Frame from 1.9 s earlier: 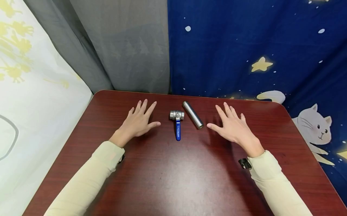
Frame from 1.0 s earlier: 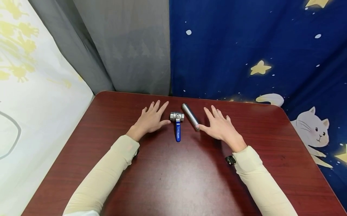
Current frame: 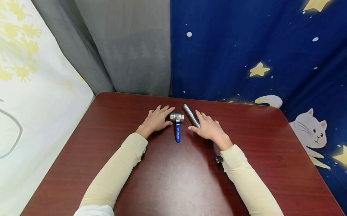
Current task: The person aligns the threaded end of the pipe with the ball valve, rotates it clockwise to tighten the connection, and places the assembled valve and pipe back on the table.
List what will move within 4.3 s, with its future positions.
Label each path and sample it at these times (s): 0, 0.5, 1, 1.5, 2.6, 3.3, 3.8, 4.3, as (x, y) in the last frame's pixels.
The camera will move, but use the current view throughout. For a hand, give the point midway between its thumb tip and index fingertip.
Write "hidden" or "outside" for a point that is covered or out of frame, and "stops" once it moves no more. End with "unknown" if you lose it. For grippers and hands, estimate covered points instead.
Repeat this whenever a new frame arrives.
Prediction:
right hand: (190, 118) (190, 120) (190, 123) (191, 124) (193, 126) (196, 125) stops

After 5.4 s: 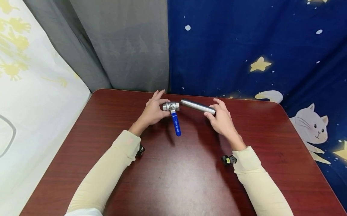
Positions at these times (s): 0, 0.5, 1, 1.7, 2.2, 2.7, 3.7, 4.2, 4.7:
right hand: (204, 111) (212, 110) (212, 111) (210, 111) stops

